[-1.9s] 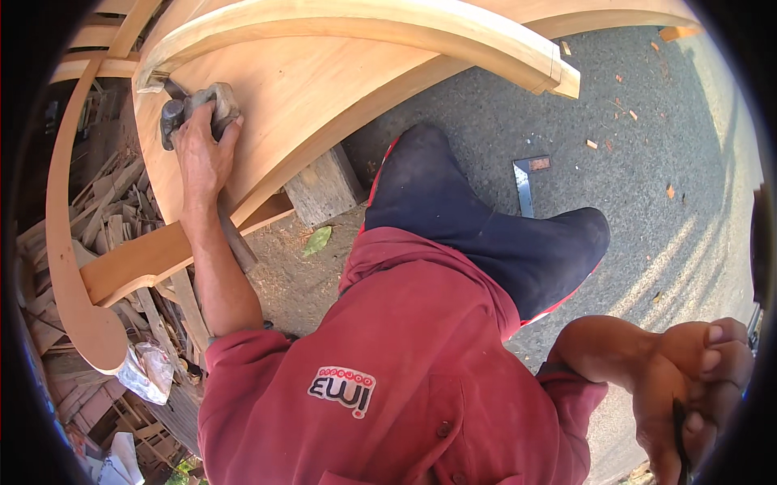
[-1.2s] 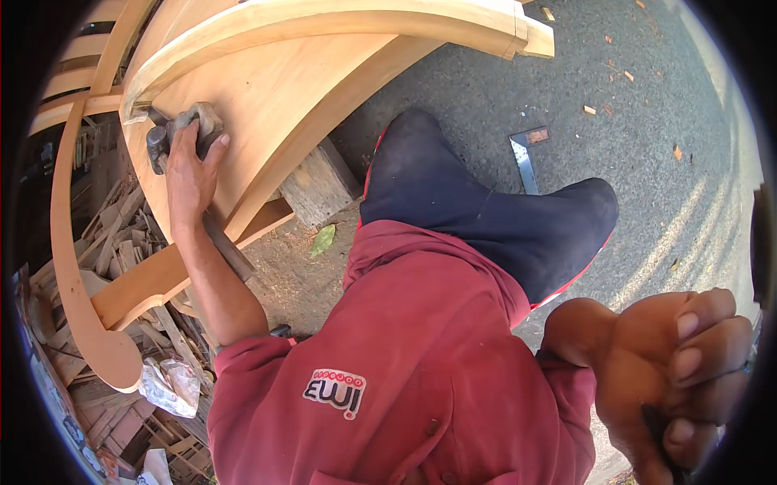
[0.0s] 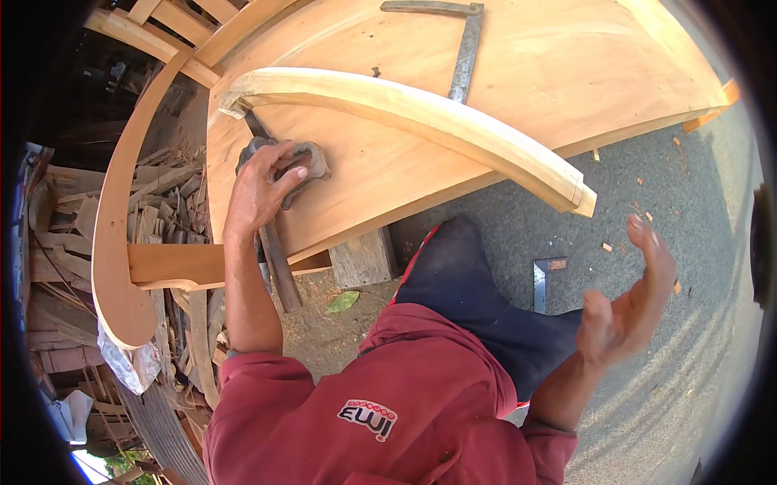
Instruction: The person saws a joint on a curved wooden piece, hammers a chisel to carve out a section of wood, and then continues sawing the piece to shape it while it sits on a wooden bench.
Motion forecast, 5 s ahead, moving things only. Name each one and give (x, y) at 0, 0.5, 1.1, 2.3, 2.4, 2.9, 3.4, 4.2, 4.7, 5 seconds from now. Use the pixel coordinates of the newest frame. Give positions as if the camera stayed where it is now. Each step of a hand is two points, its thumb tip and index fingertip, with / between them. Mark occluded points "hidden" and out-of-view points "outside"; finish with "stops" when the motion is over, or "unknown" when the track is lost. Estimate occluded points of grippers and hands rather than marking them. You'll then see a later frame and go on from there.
hand saw with wooden handle: (279, 148) (282, 150) (271, 225) (623, 315) (627, 315) (677, 283) (605, 211) (606, 200) (608, 186) (609, 175)
curved wooden piece: (407, 107) (425, 88) (398, 118) (410, 98) (415, 93) (420, 81) (417, 82) (425, 84) stops
left hand: (309, 173)/(298, 143) (321, 184)/(308, 168) (383, 327)/(338, 275) (555, 188)/(553, 136) (566, 178)/(563, 129) (592, 141)/(570, 109) (587, 109)/(572, 109) stops
right hand: (601, 304)/(672, 233) (549, 145)/(583, 121) (530, 197)/(567, 169) (605, 324)/(603, 318) (611, 321)/(610, 314) (623, 325)/(665, 312) (572, 278)/(613, 255) (569, 268)/(614, 241) (573, 258)/(620, 228) (571, 253)/(617, 219)

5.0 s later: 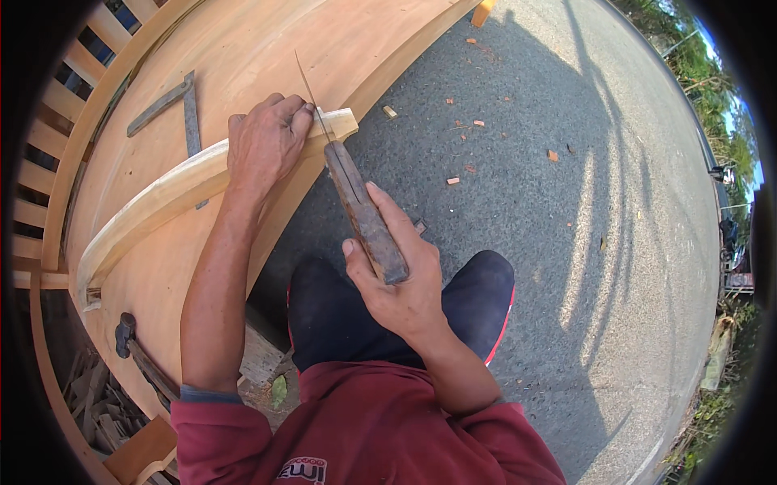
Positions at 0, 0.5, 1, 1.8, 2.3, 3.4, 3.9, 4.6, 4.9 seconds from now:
hand saw with wooden handle: (342, 161) (344, 163) (361, 201) (357, 193) (341, 152) (343, 161) (351, 189) (335, 157) (340, 159)
left hand: (310, 110)/(304, 114) (310, 110)/(305, 118) (313, 113)/(307, 117) (314, 113)/(306, 118) (316, 118)/(305, 119) (318, 127)/(305, 120) (314, 128)/(302, 119) (303, 123)/(295, 120) (307, 118)/(300, 119)
right hand: (356, 261)/(380, 194) (358, 257)/(381, 192) (370, 287)/(393, 222) (368, 275)/(388, 209) (357, 256)/(375, 187) (361, 265)/(381, 196) (367, 276)/(389, 207) (350, 255)/(369, 185) (356, 257)/(377, 189)

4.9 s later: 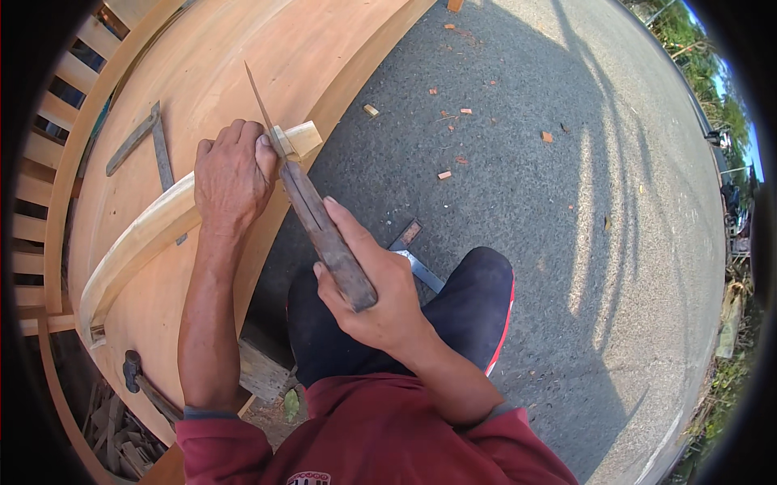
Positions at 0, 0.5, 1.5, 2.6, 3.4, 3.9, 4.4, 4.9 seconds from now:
hand saw with wooden handle: (297, 182) (303, 201) (293, 171) (298, 167) (299, 178) (332, 250) (314, 201) (298, 176)
right hand: (330, 284)/(340, 210) (338, 292)/(344, 219) (330, 275)/(334, 203) (333, 276)/(342, 206) (317, 278)/(332, 206) (352, 320)/(357, 259) (346, 301)/(353, 236) (327, 269)/(333, 201)

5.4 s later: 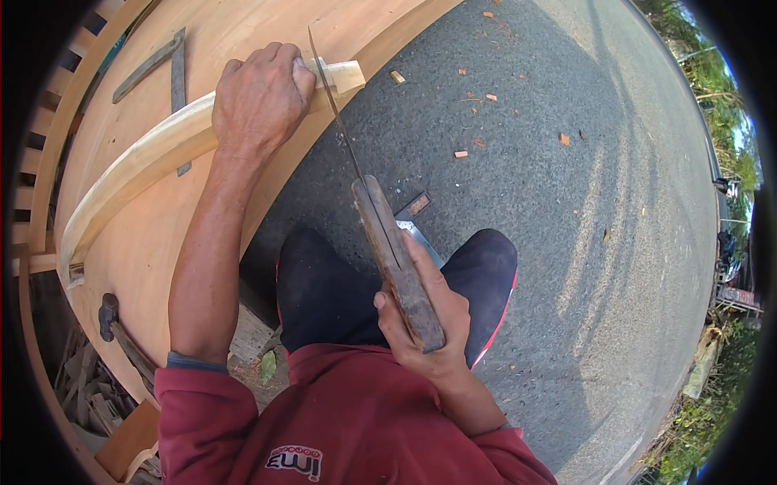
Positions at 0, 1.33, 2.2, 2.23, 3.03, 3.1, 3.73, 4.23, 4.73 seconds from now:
hand saw with wooden handle: (371, 199) (349, 103) (331, 115) (341, 141) (338, 142) (367, 206) (334, 83) (324, 105) (342, 159)
curved wooden piece: (174, 139) (149, 162) (168, 142) (171, 139) (172, 141) (174, 138) (166, 137) (159, 150) (171, 141)
left hand: (293, 64)/(288, 64) (318, 68)/(303, 73) (293, 65)/(286, 67) (289, 66)/(282, 68) (282, 66)/(274, 70) (287, 63)/(279, 68) (294, 68)/(288, 68) (295, 73)/(290, 73) (284, 63)/(278, 66)
right hand: (372, 273)/(398, 202) (374, 195)/(396, 147) (357, 238)/(379, 161) (364, 258)/(387, 184) (360, 255)/(381, 182) (376, 282)/(400, 214) (329, 185)/(362, 114) (336, 204)/(364, 130) (355, 256)/(381, 178)

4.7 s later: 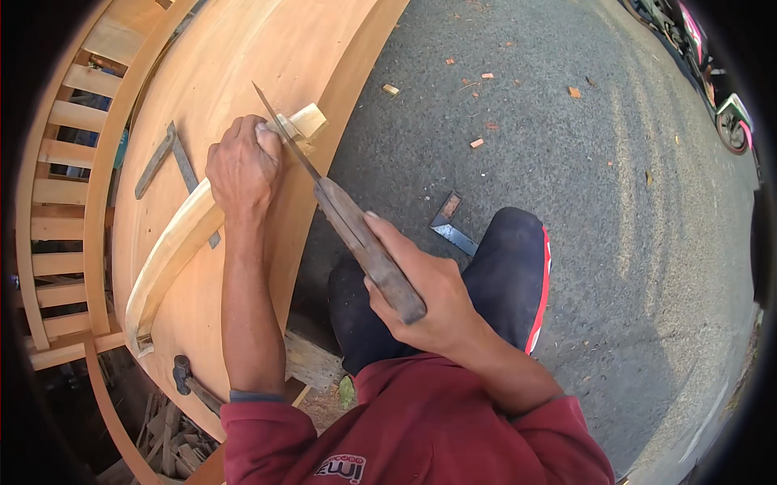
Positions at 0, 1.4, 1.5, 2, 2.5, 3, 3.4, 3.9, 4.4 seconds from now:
hand saw with wooden handle: (335, 199) (339, 217) (303, 156) (307, 159) (323, 176) (313, 161) (332, 183) (308, 153) (314, 174)
right hand: (375, 280)/(373, 206) (364, 291)/(366, 209) (341, 249)/(338, 169) (347, 255)/(349, 172) (354, 279)/(353, 197) (354, 255)/(349, 181) (366, 264)/(362, 191) (347, 245)/(344, 168) (351, 256)/(352, 176)

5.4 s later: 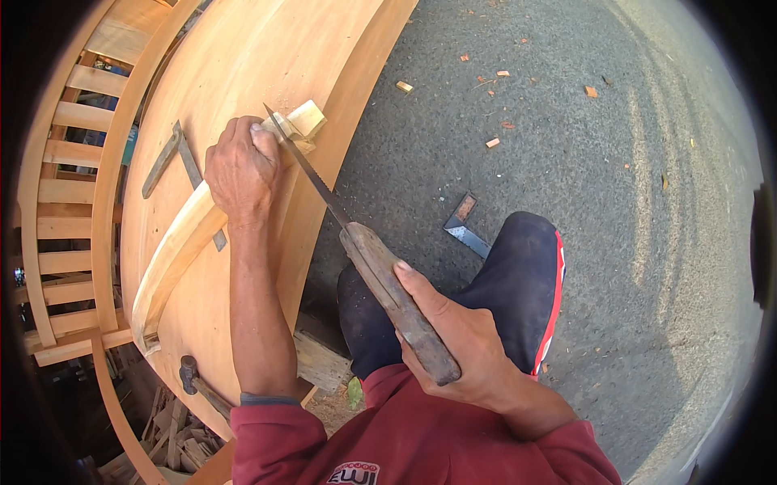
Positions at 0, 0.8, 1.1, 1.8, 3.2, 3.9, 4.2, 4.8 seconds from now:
hand saw with wooden handle: (363, 244) (308, 167) (351, 233) (319, 190) (298, 172) (376, 263) (308, 171) (318, 179)
left hand: (258, 127)/(258, 126) (251, 129)/(253, 125) (252, 132)/(255, 129) (262, 133)/(262, 131) (240, 147)/(245, 160) (264, 142)/(263, 142) stops
right hand: (405, 330)/(406, 255) (345, 248)/(341, 169) (392, 334)/(392, 241) (356, 278)/(356, 192) (324, 274)/(321, 184) (409, 355)/(419, 275) (346, 255)/(344, 175) (361, 268)/(358, 189)

